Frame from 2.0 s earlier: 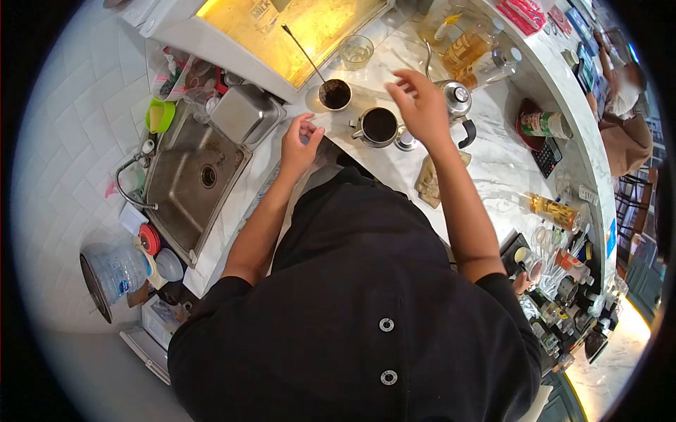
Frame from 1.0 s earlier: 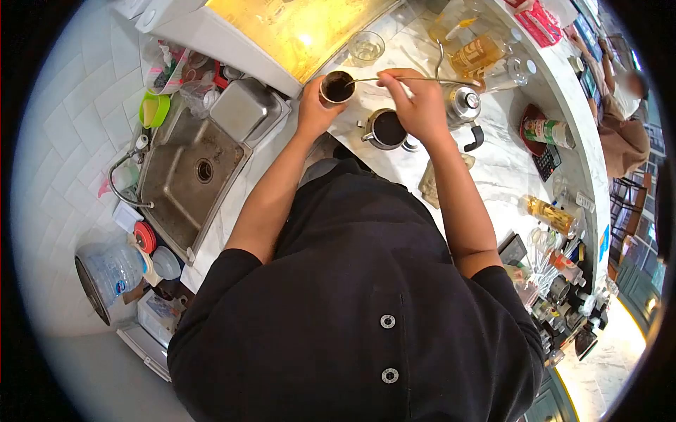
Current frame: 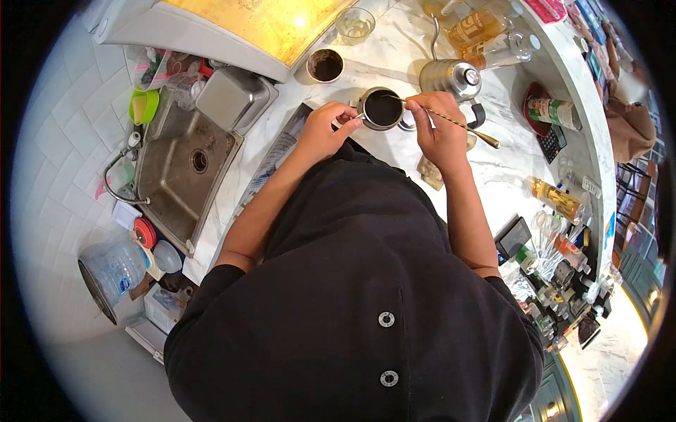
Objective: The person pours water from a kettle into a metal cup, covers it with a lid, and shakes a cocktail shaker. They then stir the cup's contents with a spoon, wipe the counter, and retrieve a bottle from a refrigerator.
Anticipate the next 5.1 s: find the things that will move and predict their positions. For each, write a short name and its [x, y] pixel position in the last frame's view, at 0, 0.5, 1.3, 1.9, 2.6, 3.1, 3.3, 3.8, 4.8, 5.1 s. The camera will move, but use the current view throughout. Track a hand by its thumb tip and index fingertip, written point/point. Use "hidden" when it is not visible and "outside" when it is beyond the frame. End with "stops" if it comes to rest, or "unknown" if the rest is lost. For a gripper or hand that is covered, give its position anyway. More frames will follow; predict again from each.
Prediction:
long metal bar spoon: [439, 115] [430, 128] [448, 114] [429, 130] [447, 115] [427, 126] [433, 103] [450, 112] [422, 115] [438, 105]
right hand: [409, 105]/[412, 103] [405, 123]/[412, 122] [430, 104]/[433, 102] [402, 121]/[412, 124] [439, 106]/[441, 106] [404, 117]/[408, 117] [429, 96]/[425, 95] [449, 103]/[452, 101] [412, 110]/[410, 109] [446, 98]/[445, 96]

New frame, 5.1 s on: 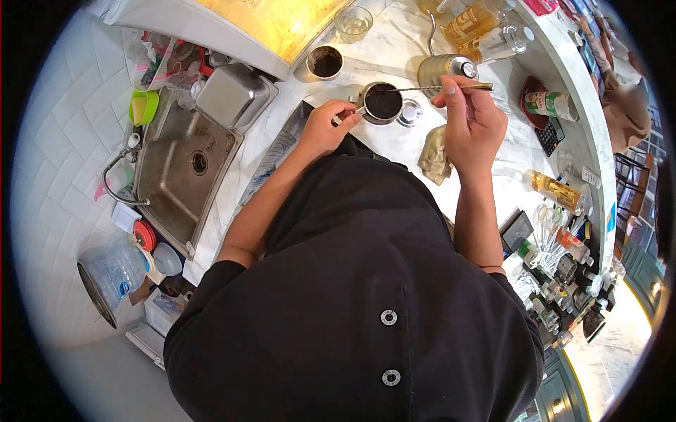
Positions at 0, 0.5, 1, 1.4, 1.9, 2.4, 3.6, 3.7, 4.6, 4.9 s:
long metal bar spoon: [438, 88] [425, 114] [433, 115] [427, 126] [427, 101] [432, 85] [423, 81] [428, 84] [434, 81] [440, 102]
left hand: [358, 119]/[355, 109] [358, 119]/[356, 109] [358, 119]/[355, 110] [358, 119]/[355, 109] [358, 118]/[356, 110] [357, 117]/[356, 110] [350, 104]/[353, 94] stops
right hand: [445, 84]/[444, 83] [415, 114]/[425, 114] [428, 117]/[435, 115] [422, 130]/[433, 129] [431, 97]/[420, 100] [452, 81]/[445, 78] [438, 82]/[441, 76] [447, 86]/[451, 80] [451, 81]/[459, 76] [454, 103]/[475, 101]

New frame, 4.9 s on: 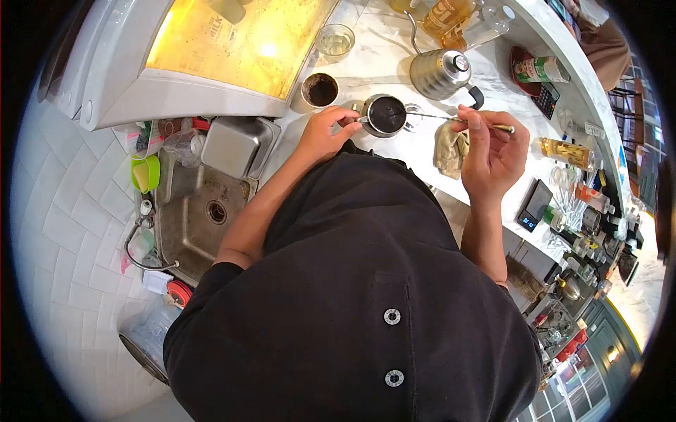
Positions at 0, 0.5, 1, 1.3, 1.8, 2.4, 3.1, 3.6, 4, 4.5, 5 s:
long metal bar spoon: [454, 119] [437, 109] [441, 136] [426, 116] [441, 133] [449, 111] [427, 106] [436, 140] [432, 101] [431, 138] [448, 110]
right hand: [468, 118]/[487, 111] [450, 102]/[466, 98] [449, 135]/[462, 119] [433, 112]/[442, 88] [450, 128]/[461, 112] [466, 111]/[473, 100] [441, 102]/[449, 93] [441, 132]/[451, 125] [452, 96]/[457, 87] [437, 130]/[451, 120] [473, 110]/[483, 99]

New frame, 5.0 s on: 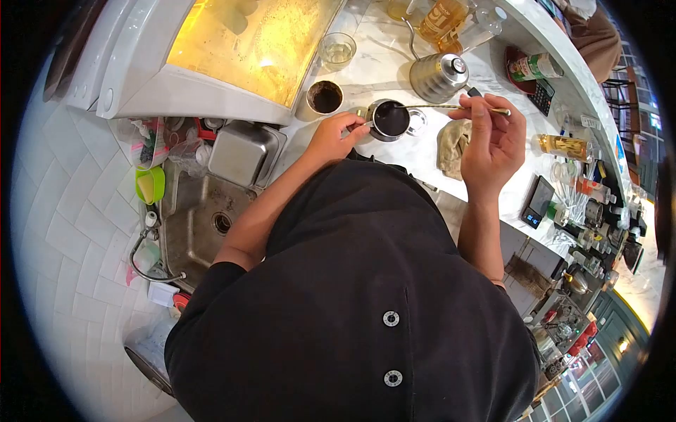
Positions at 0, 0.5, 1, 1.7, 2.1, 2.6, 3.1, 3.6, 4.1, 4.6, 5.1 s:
long metal bar spoon: [452, 108] [441, 136] [448, 105] [433, 137] [450, 107] [437, 139] [450, 107] [437, 128] [458, 111] [453, 112] [440, 106]
right hand: [474, 107]/[483, 96] [442, 134]/[454, 122] [471, 106]/[480, 91] [430, 134]/[442, 121] [474, 106]/[485, 100] [447, 136]/[462, 128] [480, 111]/[496, 98] [444, 124]/[457, 111] [483, 112]/[491, 103] [460, 112]/[461, 105] [442, 103]/[444, 99]

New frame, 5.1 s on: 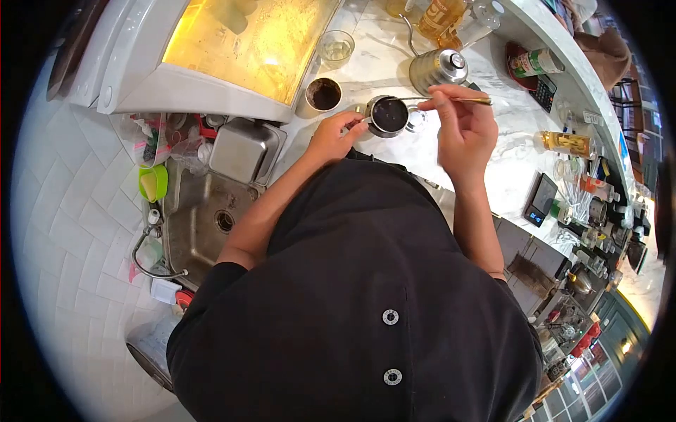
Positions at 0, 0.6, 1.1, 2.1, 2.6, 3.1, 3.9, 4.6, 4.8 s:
long metal bar spoon: [435, 99] [437, 98] [449, 125] [456, 139] [453, 106] [459, 144] [459, 137] [452, 107] [463, 117]
left hand: [365, 127]/[361, 121] [366, 126]/[365, 124] [376, 134]/[374, 135] [377, 138]/[372, 135] stops
right hand: [437, 96]/[439, 92] [437, 99]/[437, 86] [444, 125]/[445, 112] [456, 139]/[454, 133] [459, 101]/[457, 98] [453, 142]/[457, 135] [453, 138]/[456, 128] [454, 106]/[456, 96] [460, 115]/[465, 104]

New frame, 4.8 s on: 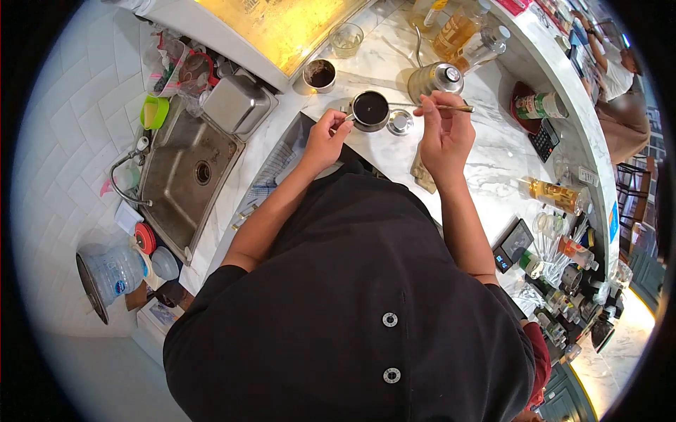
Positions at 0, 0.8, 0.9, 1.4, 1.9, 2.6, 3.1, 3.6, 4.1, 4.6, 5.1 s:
long metal bar spoon: [426, 107] [424, 104] [419, 113] [410, 88] [408, 120] [431, 114] [410, 111] [423, 107] [441, 117] [453, 106] [349, 31]
left hand: [349, 124]/[346, 123] [349, 123]/[347, 122] [349, 123]/[348, 122] [350, 124]/[348, 121] [350, 122]/[348, 119] [349, 121]/[348, 120] [349, 121]/[347, 115] [346, 122]/[346, 117] [346, 121]/[346, 115] [324, 115]/[320, 105] [321, 101]/[298, 74]
right hand: [423, 103]/[431, 95] [425, 99]/[431, 88] [421, 107]/[426, 95] [414, 82]/[418, 74] [401, 115]/[403, 105] [436, 114]/[439, 107] [406, 104]/[407, 99] [425, 105]/[426, 97] [452, 121]/[449, 102] [482, 112]/[484, 91] [364, 18]/[354, 6]

